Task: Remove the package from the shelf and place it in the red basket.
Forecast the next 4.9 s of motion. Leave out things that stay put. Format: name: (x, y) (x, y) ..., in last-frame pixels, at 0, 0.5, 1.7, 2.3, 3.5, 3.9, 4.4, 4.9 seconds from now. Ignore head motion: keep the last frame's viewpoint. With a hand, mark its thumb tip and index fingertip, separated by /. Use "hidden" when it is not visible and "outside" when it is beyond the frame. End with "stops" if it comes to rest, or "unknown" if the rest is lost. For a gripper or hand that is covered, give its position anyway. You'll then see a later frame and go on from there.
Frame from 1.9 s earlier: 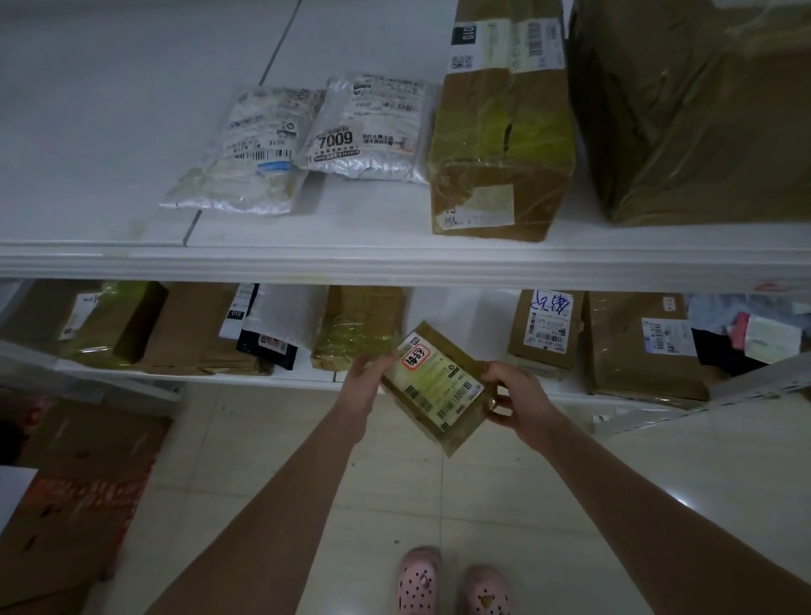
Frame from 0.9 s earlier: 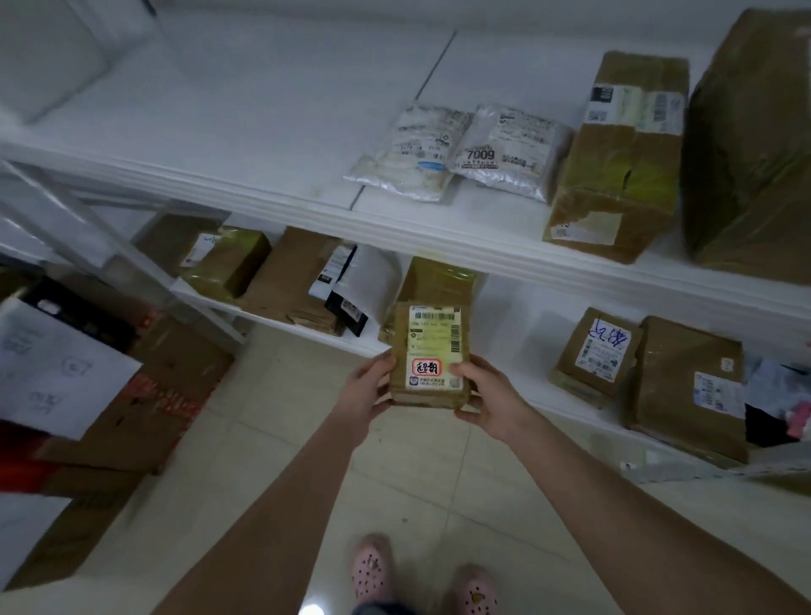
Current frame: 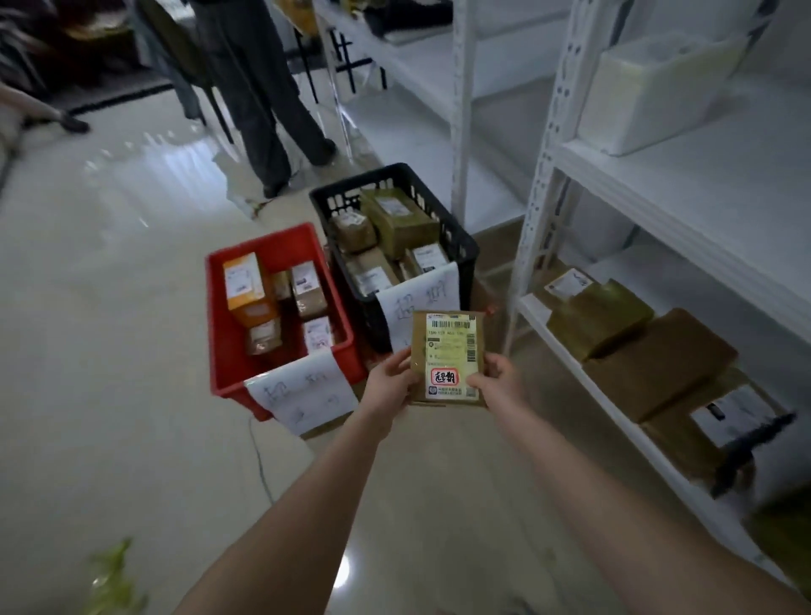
small cardboard box with yellowish label: (447, 358) (306, 298) (273, 368) (270, 361) stops
wide box wrapped in yellow tape: (786, 533) (786, 533) (786, 533) (786, 533) (786, 533) outside (769, 562) (783, 587)
left hand: (423, 375)/(419, 348) (288, 299)/(280, 288) (261, 365)/(254, 359) (297, 321)/(302, 299) (795, 605)/outside outside (783, 561)/(753, 519) (801, 571)/(807, 541)
right hand: (469, 380)/(474, 357) (322, 301)/(326, 285) (272, 361)/(285, 348) (308, 319)/(327, 299) outside outside outside outside

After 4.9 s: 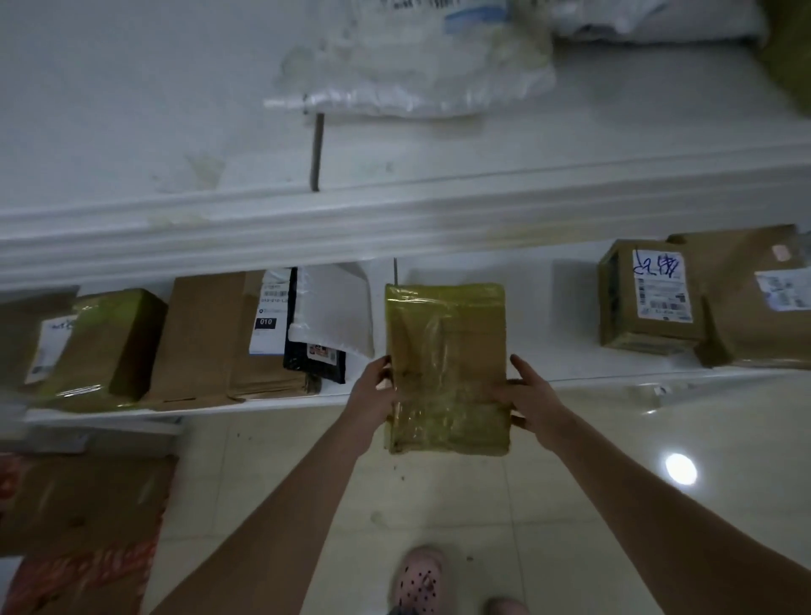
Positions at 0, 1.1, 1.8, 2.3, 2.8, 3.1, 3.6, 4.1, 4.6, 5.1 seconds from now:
wide box wrapped in yellow tape: (447, 369) (480, 410) (461, 405) (402, 423) (241, 539) outside outside hidden outside outside
left hand: (405, 392)/(394, 357) (391, 385)/(398, 381) (392, 424)/(390, 412) (286, 459)/(253, 457) outside outside unknown
right hand: (483, 393)/(507, 358) (542, 423)/(525, 401) (561, 408)/(557, 402) (497, 480)/(490, 427) (396, 518)/(393, 439) outside/(214, 543) outside outside outside outside

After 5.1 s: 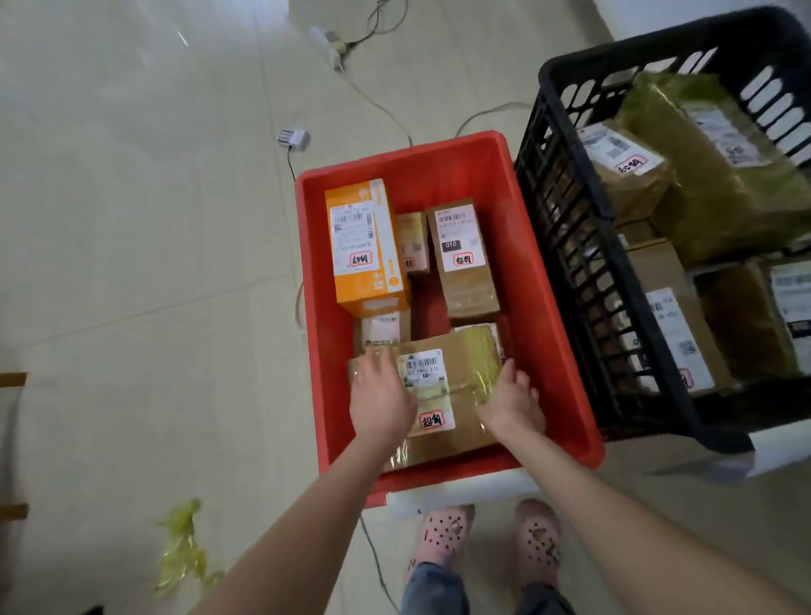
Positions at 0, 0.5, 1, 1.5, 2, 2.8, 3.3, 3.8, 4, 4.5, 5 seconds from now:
wide box wrapped in yellow tape: (431, 397) (430, 403) (446, 405) stops
left hand: (403, 391)/(382, 344) (413, 401)/(414, 341) (549, 510)/(586, 438) outside outside outside outside outside outside outside outside
right hand: (477, 402)/(511, 358) (474, 410)/(469, 357) (598, 512)/(630, 454) outside outside outside outside outside outside outside outside

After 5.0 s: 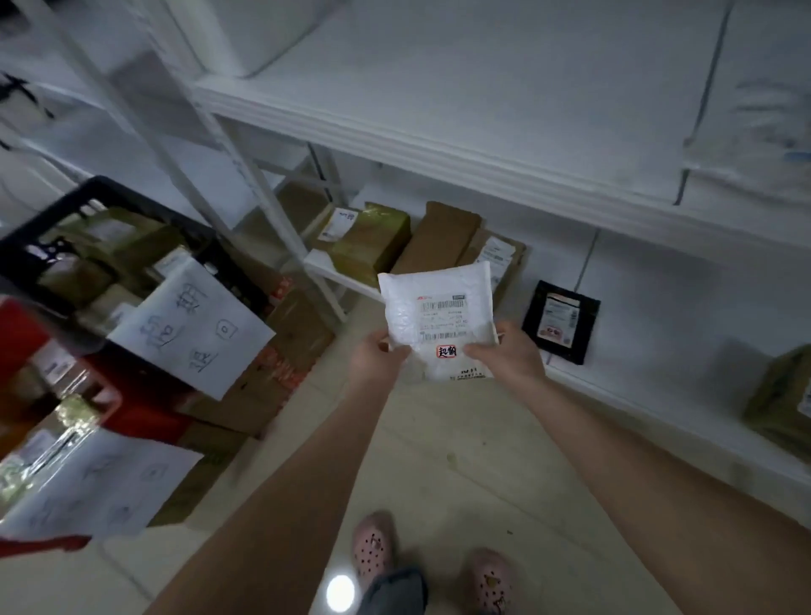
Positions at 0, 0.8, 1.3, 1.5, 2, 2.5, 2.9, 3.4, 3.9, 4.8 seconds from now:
white padded mailer: (438, 323) (65, 400) (5, 408) (4, 393) (38, 372) stops
left hand: (405, 344)/(391, 331) outside outside outside (9, 391)/(6, 374) outside (30, 300)/(36, 269) (302, 351)/(321, 315) (493, 369)/(511, 344) (536, 337)/(530, 319)
right hand: (463, 346)/(487, 329) (52, 409)/(74, 374) outside outside (27, 379)/(29, 356) outside (47, 304)/(54, 268) (337, 360)/(358, 329) (533, 394)/(559, 364) (561, 338)/(578, 331)

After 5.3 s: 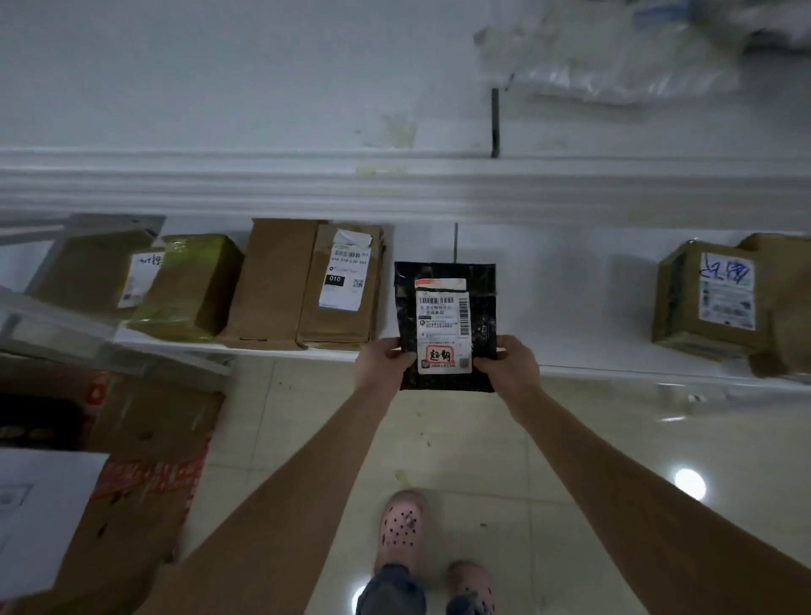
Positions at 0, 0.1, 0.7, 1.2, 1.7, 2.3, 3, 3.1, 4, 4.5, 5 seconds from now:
black plastic mailer: (445, 326) (436, 331) (220, 404) outside outside outside outside outside hidden hidden hidden
left hand: (410, 357)/(404, 343) (401, 365)/(399, 352) (189, 454)/(175, 441) outside outside outside outside outside outside/(16, 462) (261, 423)/(272, 371) (313, 326)/(305, 290)
right hand: (474, 362)/(484, 347) (467, 365)/(476, 349) (283, 417)/(286, 410) outside outside outside outside outside (61, 525)/(95, 453) (304, 435)/(326, 383) (331, 342)/(358, 304)

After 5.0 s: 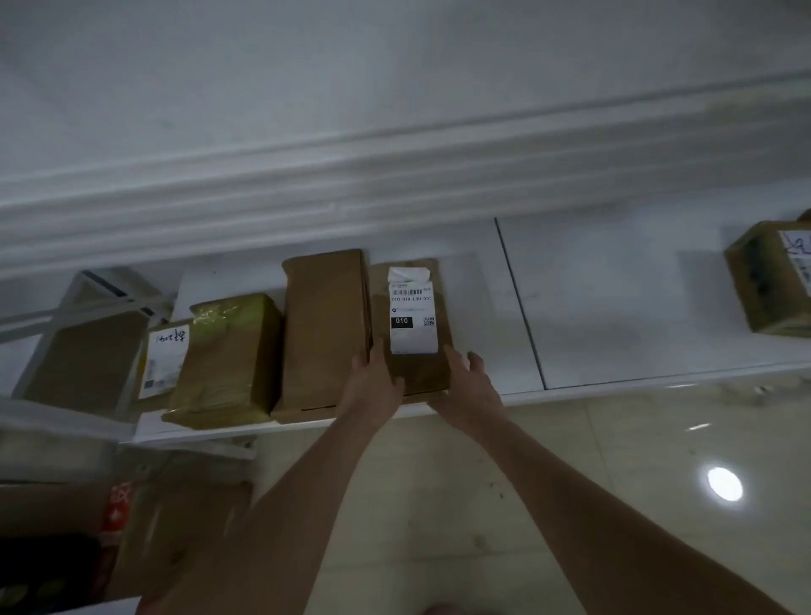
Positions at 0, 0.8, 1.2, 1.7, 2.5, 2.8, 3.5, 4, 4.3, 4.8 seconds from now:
worn brown box with white label: (412, 326) (520, 313) stops
long flat brown cardboard box: (324, 334) (324, 334) (335, 332) (389, 389) (387, 372) (401, 371) (384, 385) (391, 398) (369, 391) (364, 373)
left hand: (400, 376)/(378, 337) (410, 372)/(392, 335) (347, 389)/(320, 358) (369, 409)/(352, 392) (274, 341)/(312, 352) (272, 342)/(313, 371) (314, 416)/(311, 381) (335, 395)/(332, 305) (316, 414)/(302, 367) (315, 430)/(282, 386)
right hand: (426, 391)/(443, 343) (433, 376)/(442, 339) (360, 372)/(377, 358) (413, 400)/(426, 384) (448, 378)/(453, 362) (467, 360)/(446, 372) (440, 408)/(446, 362) (416, 401)/(406, 335) (412, 382)/(398, 312) (408, 415)/(419, 372)

